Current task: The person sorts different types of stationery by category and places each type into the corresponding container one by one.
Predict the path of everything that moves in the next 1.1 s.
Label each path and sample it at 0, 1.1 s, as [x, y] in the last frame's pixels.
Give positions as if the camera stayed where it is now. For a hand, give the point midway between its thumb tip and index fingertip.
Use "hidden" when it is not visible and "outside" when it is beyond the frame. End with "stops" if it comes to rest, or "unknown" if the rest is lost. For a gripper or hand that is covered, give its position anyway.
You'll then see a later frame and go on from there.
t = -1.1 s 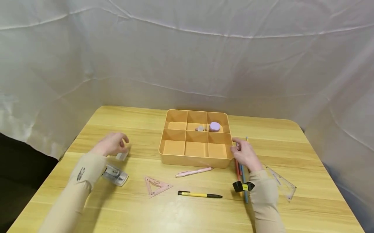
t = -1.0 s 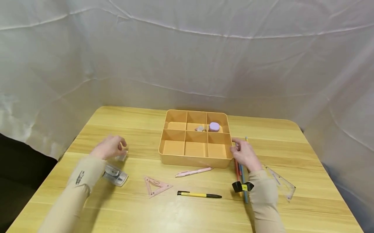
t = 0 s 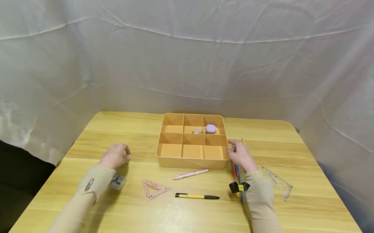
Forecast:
small white eraser: [127, 157] [150, 133]
left hand: [129, 159] [150, 135]

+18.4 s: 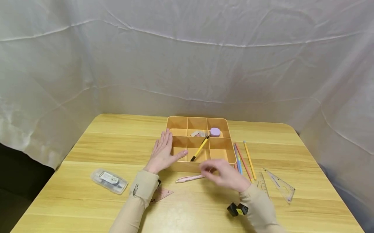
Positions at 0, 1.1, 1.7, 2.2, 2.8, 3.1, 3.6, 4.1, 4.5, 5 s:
pink pen: [194, 178] [194, 178] [195, 180] [196, 182] [198, 183] [199, 186] [200, 180] [206, 152] [204, 142] [204, 146]

